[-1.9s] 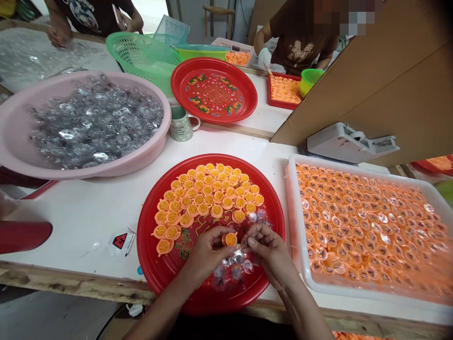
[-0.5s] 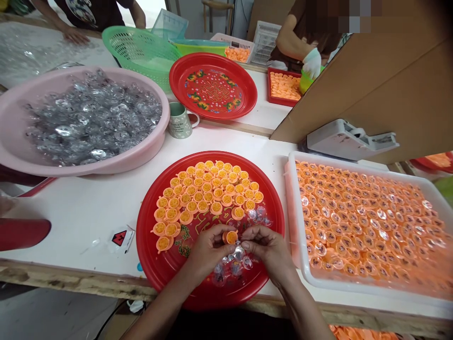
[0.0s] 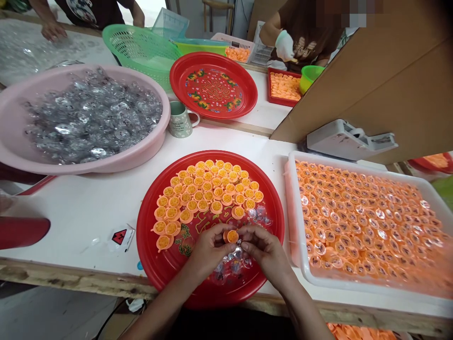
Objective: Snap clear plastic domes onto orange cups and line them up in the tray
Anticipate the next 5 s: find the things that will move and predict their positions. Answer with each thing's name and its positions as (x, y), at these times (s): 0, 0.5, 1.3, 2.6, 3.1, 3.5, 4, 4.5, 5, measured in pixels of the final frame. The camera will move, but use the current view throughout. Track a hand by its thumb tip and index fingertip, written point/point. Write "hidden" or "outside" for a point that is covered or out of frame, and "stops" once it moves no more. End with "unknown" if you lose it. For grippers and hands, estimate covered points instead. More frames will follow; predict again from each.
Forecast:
orange plastic cup: (231, 236) (230, 234) (230, 232) (235, 232) (238, 231) (239, 231) (241, 230) (243, 233) (243, 233)
clear plastic dome: (240, 239) (247, 236) (238, 240) (236, 228) (239, 229) (241, 228) (243, 226) (244, 229) (245, 230)
left hand: (238, 245)/(237, 232) (238, 243)/(235, 229) (238, 239)/(236, 227) (237, 236)/(238, 227) (240, 238)/(239, 228) (242, 235)/(241, 228) (240, 238)/(241, 229) (241, 242)/(242, 231) (242, 242)/(243, 231)
right hand: (239, 244)/(239, 235) (250, 235)/(249, 235) (238, 245)/(239, 241) (239, 240)/(243, 239) (245, 238)/(242, 237) (247, 240)/(244, 238) (250, 244)/(247, 244) (252, 252)/(247, 246) (252, 246)/(249, 250)

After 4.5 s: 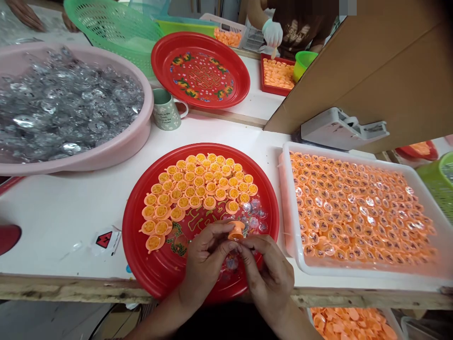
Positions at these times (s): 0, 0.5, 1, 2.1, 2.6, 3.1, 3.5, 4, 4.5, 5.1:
orange plastic cup: (236, 230) (237, 230) (236, 233) (240, 241) (240, 235) (239, 240) (239, 247) (243, 235) (251, 238) (250, 249)
clear plastic dome: (238, 226) (239, 226) (237, 227) (241, 235) (242, 232) (241, 234) (243, 233) (246, 232) (255, 235) (251, 241)
left hand: (235, 239)/(235, 228) (236, 240)/(237, 227) (237, 240)/(238, 228) (241, 249)/(243, 235) (241, 244)/(247, 229) (240, 245)/(245, 229) (237, 246)/(247, 239) (238, 231)/(239, 224) (252, 240)/(254, 241) (244, 248)/(253, 245)
right hand: (247, 249)/(241, 244) (246, 243)/(243, 247) (249, 245)/(243, 240) (257, 256)/(249, 253) (255, 251)/(247, 242) (255, 252)/(248, 250) (253, 253)/(247, 255) (242, 243)/(245, 229) (254, 250)/(258, 233) (260, 256)/(255, 240)

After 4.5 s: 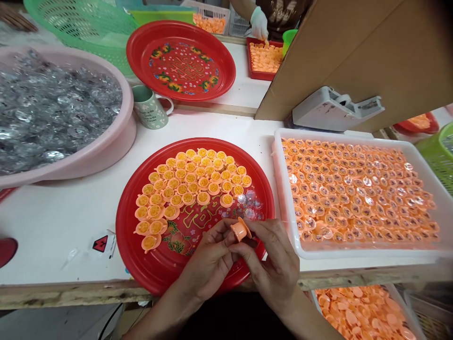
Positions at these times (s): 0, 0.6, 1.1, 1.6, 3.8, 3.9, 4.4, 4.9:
orange plastic cup: (240, 230) (238, 241) (240, 229) (238, 233) hidden hidden hidden hidden
left hand: (241, 232)/(244, 232) (232, 241)/(241, 236) (237, 237)/(242, 224) (235, 237)/(247, 224) (206, 196)/(209, 199) (209, 195)/(214, 192) (210, 197)/(216, 202) (207, 199)/(212, 204)
right hand: (245, 241)/(246, 224) (250, 246)/(242, 231) (245, 236)/(244, 219) (249, 241)/(247, 234) (344, 222)/(345, 218) (282, 235)/(272, 236) (243, 225)/(235, 226) (237, 225)/(232, 228)

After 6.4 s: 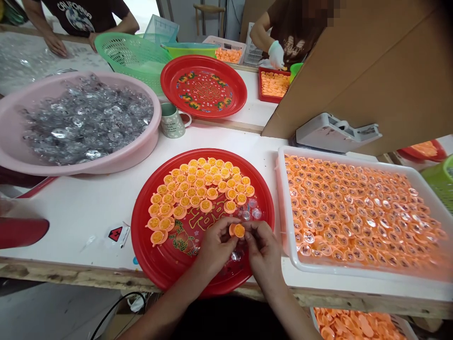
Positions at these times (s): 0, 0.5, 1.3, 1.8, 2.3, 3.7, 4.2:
orange plastic cup: (238, 230) (212, 225) (225, 231) (229, 228) (237, 229) (243, 230) (242, 234)
left hand: (239, 237)/(243, 225) (218, 230)/(217, 221) (231, 237)/(231, 226) (232, 233)/(233, 223) (237, 238)/(240, 224) (238, 238)/(243, 225) (240, 241)/(250, 228)
right hand: (247, 233)/(242, 228) (243, 221)/(235, 217) (241, 233)/(239, 224) (244, 231)/(247, 233) (240, 229)/(245, 232) (257, 245)/(242, 238) (254, 244)/(240, 240)

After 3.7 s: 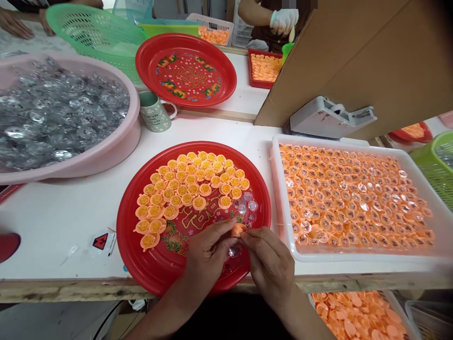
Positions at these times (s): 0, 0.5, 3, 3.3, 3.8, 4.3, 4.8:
orange plastic cup: (199, 203) (199, 203) (199, 202) (199, 203) (203, 227) (205, 228) (217, 231)
left hand: (234, 237)/(238, 223) (236, 240)/(246, 226) (203, 206)/(200, 201) (199, 206)/(201, 204) (200, 229)/(204, 227) (212, 231)/(210, 223) (222, 242)/(223, 221)
right hand: (254, 242)/(238, 238) (251, 241)/(236, 239) (311, 232)/(307, 231) (241, 219)/(232, 222) (221, 229)/(214, 224) (227, 222)/(227, 223) (228, 229)/(227, 229)

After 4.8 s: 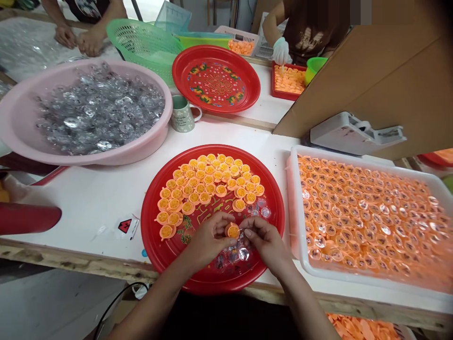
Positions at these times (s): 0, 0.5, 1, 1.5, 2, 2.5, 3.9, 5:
orange plastic cup: (232, 230) (235, 232) (236, 231) (237, 232) (237, 233) (237, 235) (234, 234) (244, 225)
left hand: (237, 241)/(239, 222) (239, 240)/(244, 222) (244, 238)/(243, 225) (241, 236)/(245, 229) (242, 239)/(243, 230) (237, 226)/(240, 227) (238, 237)/(239, 230) (242, 229)/(244, 219)
right hand: (243, 230)/(242, 230) (248, 235)/(237, 233) (245, 235)/(242, 232) (247, 237)/(242, 237) (247, 237)/(246, 238) (245, 236)/(244, 237) (238, 238)/(243, 242) (243, 233)/(245, 226)

